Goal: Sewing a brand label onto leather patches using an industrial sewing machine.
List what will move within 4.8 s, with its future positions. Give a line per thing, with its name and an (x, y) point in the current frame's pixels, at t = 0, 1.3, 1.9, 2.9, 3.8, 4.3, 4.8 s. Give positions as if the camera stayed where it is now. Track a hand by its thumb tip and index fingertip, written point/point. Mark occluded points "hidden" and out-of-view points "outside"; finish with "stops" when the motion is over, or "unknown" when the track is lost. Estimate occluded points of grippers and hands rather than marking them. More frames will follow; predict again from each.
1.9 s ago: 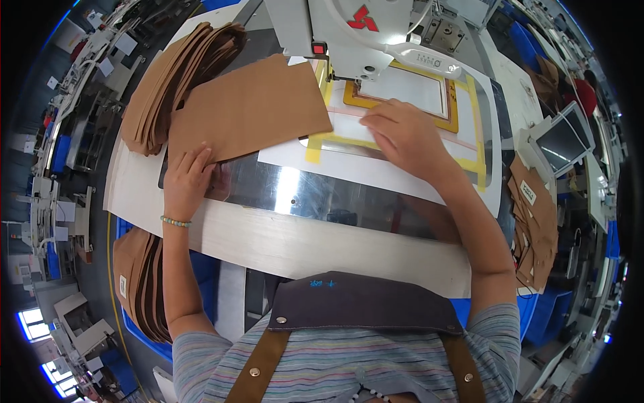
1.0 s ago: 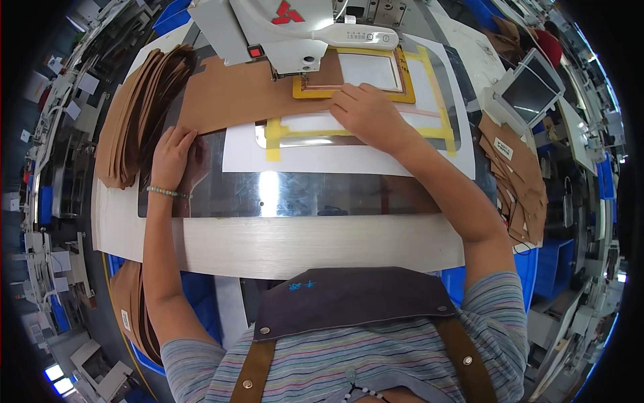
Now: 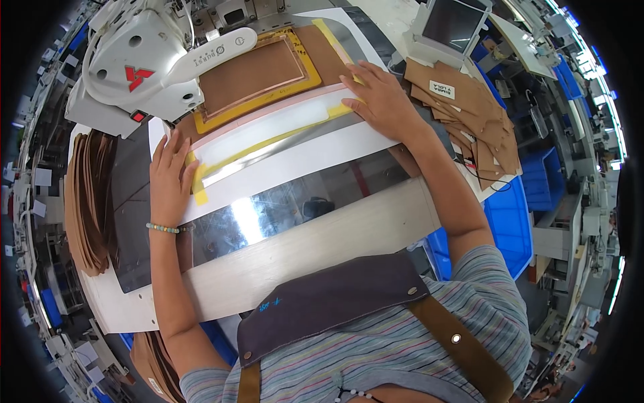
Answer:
small brown patch with white label: (442, 90) (442, 90) (438, 87) (244, 83) (255, 80) (252, 79) (250, 76)
left hand: (190, 162)/(186, 140) (189, 165)/(186, 144) (182, 166)/(182, 144) (179, 150)/(175, 129) (201, 104)/(207, 87) (198, 100)/(205, 85) (179, 118)/(188, 100)
right hand: (347, 100)/(345, 77) (354, 99)/(353, 80) (444, 75)/(445, 72) (245, 78)/(243, 80) (239, 106)/(216, 115) (239, 104)/(218, 114) (233, 108)/(215, 116)

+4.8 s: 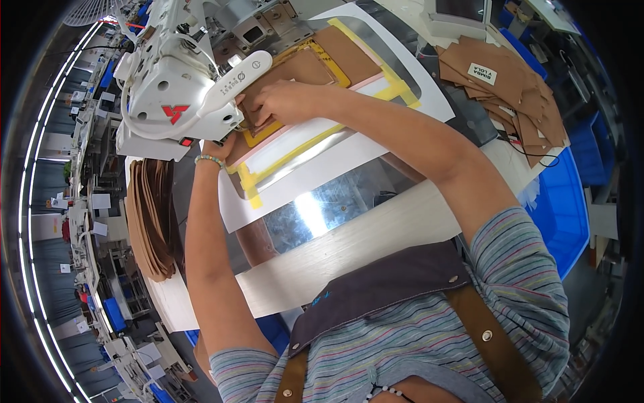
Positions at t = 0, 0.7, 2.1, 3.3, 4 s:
large brown fabric panel: (294, 88) (294, 88) (305, 126) (279, 140) (250, 159)
small brown patch with white label: (286, 86) (289, 101) (305, 127) (278, 142) (249, 159)
left hand: (228, 133)/(234, 116) (220, 136)/(221, 126) (277, 162)/(276, 138) (283, 156)/(283, 135) (272, 157)/(270, 138)
right hand: (275, 118)/(260, 128) (273, 114)/(260, 118) (347, 98)/(333, 89) (318, 111)/(309, 109) (286, 129)/(278, 128)

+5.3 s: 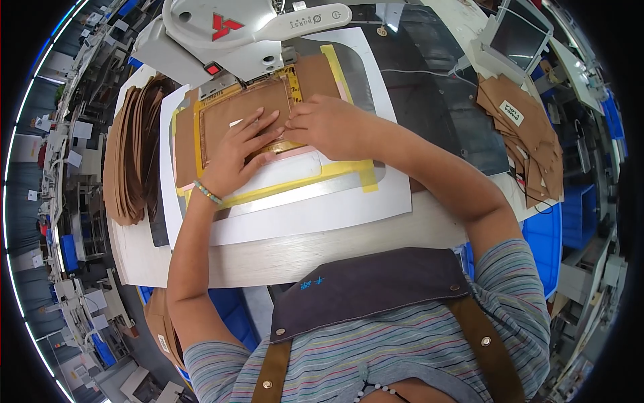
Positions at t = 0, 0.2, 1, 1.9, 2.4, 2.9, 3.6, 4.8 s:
large brown fabric panel: (250, 121) (248, 118) (241, 97) (244, 84) (249, 83) (249, 83) (323, 59) (156, 358)
small brown patch with white label: (245, 121) (243, 118) (240, 97) (241, 88) (241, 88) (241, 88) (327, 60) hidden
left hand: (271, 156)/(279, 131) (269, 151)/(280, 129) (264, 118)/(276, 102) (214, 116)/(219, 98) (180, 127)/(175, 117) (213, 116)/(210, 99) (257, 78)/(241, 71) (167, 369)/(158, 372)
right hand: (309, 138)/(289, 134) (308, 139)/(290, 135) (322, 86)/(312, 84) (356, 58)/(338, 43) unknown

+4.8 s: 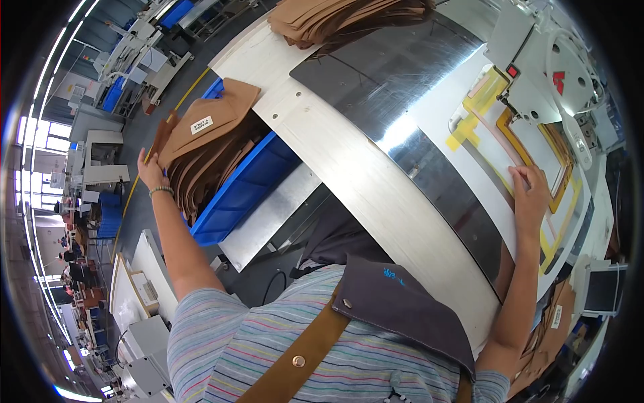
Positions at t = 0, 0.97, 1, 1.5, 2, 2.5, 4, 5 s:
large brown fabric panel: (159, 138) (193, 138) (194, 137) (181, 143) (192, 131) stops
left hand: (156, 154)/(145, 147) (233, 111)/(221, 103) (231, 109)/(220, 104) (215, 102)/(204, 104) (279, 31)/(281, 19) (477, 147)/(486, 122) (481, 143)/(490, 121) (492, 152)/(495, 128)
right hand: (515, 171)/(519, 172) (515, 172)/(517, 165) (516, 171)/(517, 164) (516, 167)/(517, 163) (556, 147)/(556, 148) (521, 144)/(520, 142) (551, 194)/(546, 191) (530, 136)/(528, 130)

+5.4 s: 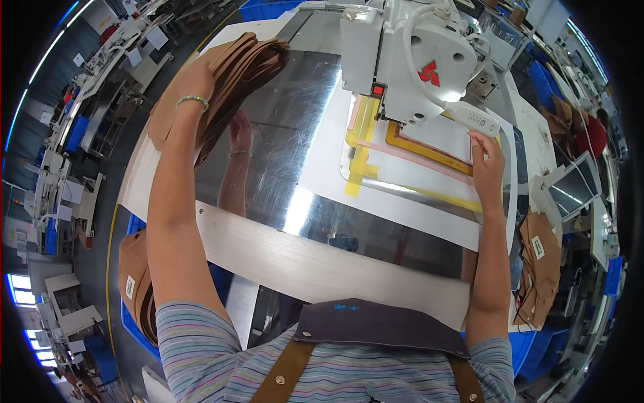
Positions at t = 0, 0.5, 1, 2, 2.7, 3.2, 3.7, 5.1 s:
large brown fabric panel: (196, 79) (195, 64) (291, 132) (354, 124) (449, 140) (449, 138) (441, 135) (442, 138)
left hand: (207, 68)/(207, 65) (192, 68)/(190, 68) (262, 180)/(269, 164) (250, 144)/(258, 135) (350, 141)/(364, 132) (352, 150)/(361, 132) (358, 152)/(365, 133) unknown
right hand: (474, 143)/(469, 137) (472, 145)/(469, 137) (410, 174)/(405, 165) (413, 168)/(411, 164) (488, 199)/(490, 189) (484, 204)/(492, 186) (487, 205)/(492, 184) (554, 216)/(559, 205)

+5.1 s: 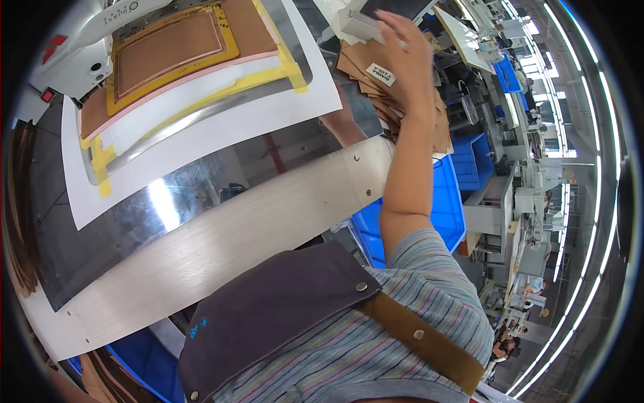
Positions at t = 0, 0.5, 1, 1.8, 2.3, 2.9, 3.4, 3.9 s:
small brown patch with white label: (379, 74) (374, 73) (312, 11) (158, 60) (164, 56) stops
right hand: (374, 30)/(376, 17) (373, 70)/(382, 72) (318, 7)/(320, 1) (159, 60)/(154, 58) (141, 90)/(122, 97) (142, 89)/(125, 96) (141, 85)/(125, 92) (138, 85)/(124, 94)

